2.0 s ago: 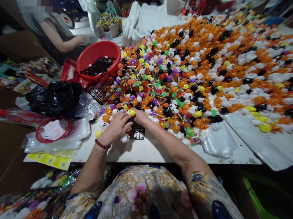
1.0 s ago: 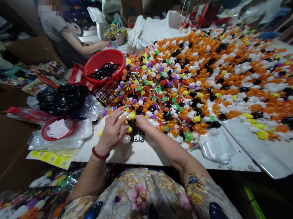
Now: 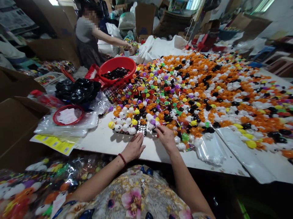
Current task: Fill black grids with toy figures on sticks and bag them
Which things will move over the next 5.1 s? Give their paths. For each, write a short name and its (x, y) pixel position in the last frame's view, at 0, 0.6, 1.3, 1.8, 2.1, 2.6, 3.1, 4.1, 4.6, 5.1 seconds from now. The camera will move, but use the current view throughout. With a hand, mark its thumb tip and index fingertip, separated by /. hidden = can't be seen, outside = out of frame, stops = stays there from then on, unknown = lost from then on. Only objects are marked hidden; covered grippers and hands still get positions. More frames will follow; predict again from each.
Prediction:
white toy figure on a stick: (153, 123) (150, 129) (139, 128) (139, 132) stops
white toy figure on a stick: hidden hidden hidden hidden hidden (156, 124) (152, 124) (143, 124) (145, 124) (142, 126)
left hand: (144, 145)/(145, 137) (139, 142)/(140, 135) (138, 141)/(141, 136) (137, 141)/(139, 137) (137, 141)/(139, 136) (137, 141)/(139, 137) (137, 141)/(139, 137) (137, 142)/(139, 138) (138, 143)/(140, 140) (138, 142)/(141, 133)
right hand: (156, 128)/(154, 127) (143, 136)/(143, 136) (138, 134)/(136, 134) (166, 125)/(163, 124) (165, 124)/(163, 123) (157, 125)/(157, 126) unknown

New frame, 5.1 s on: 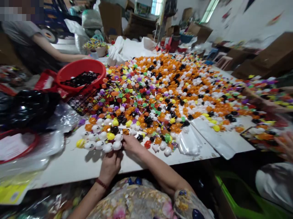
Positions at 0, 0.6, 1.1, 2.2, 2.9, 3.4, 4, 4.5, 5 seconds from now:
black plastic grid: (104, 139) (109, 141) (106, 145) (107, 146) (110, 145) stops
black toy figure on a stick: hidden hidden hidden hidden hidden (135, 135) (128, 134) (131, 136) (128, 129)
left hand: (119, 155)/(121, 145) (118, 154)/(120, 149) (115, 161)/(119, 151) (114, 162)/(118, 153) (114, 161)/(118, 151) (110, 168)/(114, 167) (125, 147)/(128, 135) stops
right hand: (122, 143)/(118, 143) (143, 129)/(142, 131) (122, 141)/(121, 139) (122, 140)/(120, 140) (135, 141)/(130, 139) (142, 135)/(141, 135) (135, 138)/(133, 138) (135, 139)/(132, 137) (124, 135)/(122, 133)

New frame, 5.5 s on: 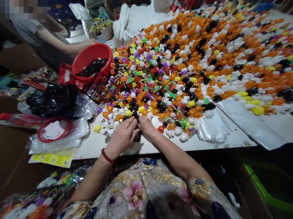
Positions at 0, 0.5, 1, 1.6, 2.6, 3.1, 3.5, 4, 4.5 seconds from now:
orange toy figure on a stick: hidden hidden hidden (164, 125) (138, 131) (137, 134) stops
red toy figure on a stick: (161, 129) (161, 129) (161, 129) (161, 129) (161, 129) (160, 130) (150, 118) (141, 123) (138, 127)
left hand: (137, 130)/(138, 120) (140, 121)/(140, 115) (151, 144)/(156, 134) (138, 147)/(139, 140) (141, 142)/(142, 134) (139, 142)/(140, 135) stops
right hand: (138, 122)/(134, 119) (135, 122)/(134, 120) (153, 123)/(150, 123) (165, 117)/(163, 118) (142, 132)/(139, 132) (161, 126)/(157, 124) (157, 123)/(156, 122) (141, 129)/(138, 127) (140, 131)/(137, 129)

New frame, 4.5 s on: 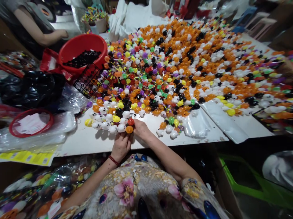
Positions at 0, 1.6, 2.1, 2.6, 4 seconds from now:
black plastic grid: (114, 122) hidden (122, 117) (118, 118) (113, 121)
right hand: (132, 127)/(129, 125) (147, 128)/(146, 130) unknown

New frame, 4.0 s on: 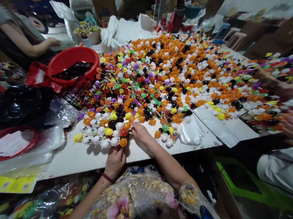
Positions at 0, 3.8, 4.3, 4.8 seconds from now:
black plastic grid: (106, 133) (110, 134) (114, 134) (115, 134)
left hand: (123, 149)/(126, 140) (127, 128)/(128, 128) (127, 129)/(130, 127) (124, 130)/(125, 131)

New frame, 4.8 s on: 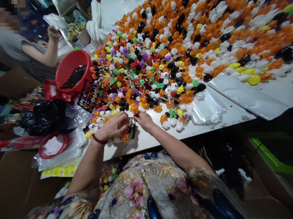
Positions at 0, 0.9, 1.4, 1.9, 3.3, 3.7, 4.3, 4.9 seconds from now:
yellow toy figure on a stick: (115, 113) (115, 113) (115, 113) (119, 118) (126, 116) stops
white toy figure on a stick: hidden hidden (112, 143) (107, 144) (109, 136) stops
black toy figure on a stick: hidden hidden (124, 118) (124, 123) (128, 123) stops
orange toy figure on a stick: (125, 138) (125, 138) (125, 138) (115, 146) (112, 143) stops
red toy figure on a stick: hidden hidden (125, 133) (119, 139) (117, 138) stops
orange toy figure on a stick: hidden hidden (129, 126) (126, 134) stops
orange toy figure on a stick: (134, 108) (130, 114) (130, 119) (130, 127) (130, 130) stops
clear plastic bag: (207, 109) (207, 109) (207, 109) (207, 109) (207, 109) (207, 109) (212, 107) (205, 104)
left hand: (127, 124)/(128, 124) (129, 122)/(130, 123) (107, 149)/(99, 142) (97, 142)/(111, 131) unknown
right hand: (133, 117)/(133, 115) (135, 119)/(132, 119) (135, 123)/(134, 125) (135, 130)/(133, 132) (186, 126)/(181, 122) (211, 108)/(222, 103) (216, 102)/(210, 104) (218, 103)/(214, 106)

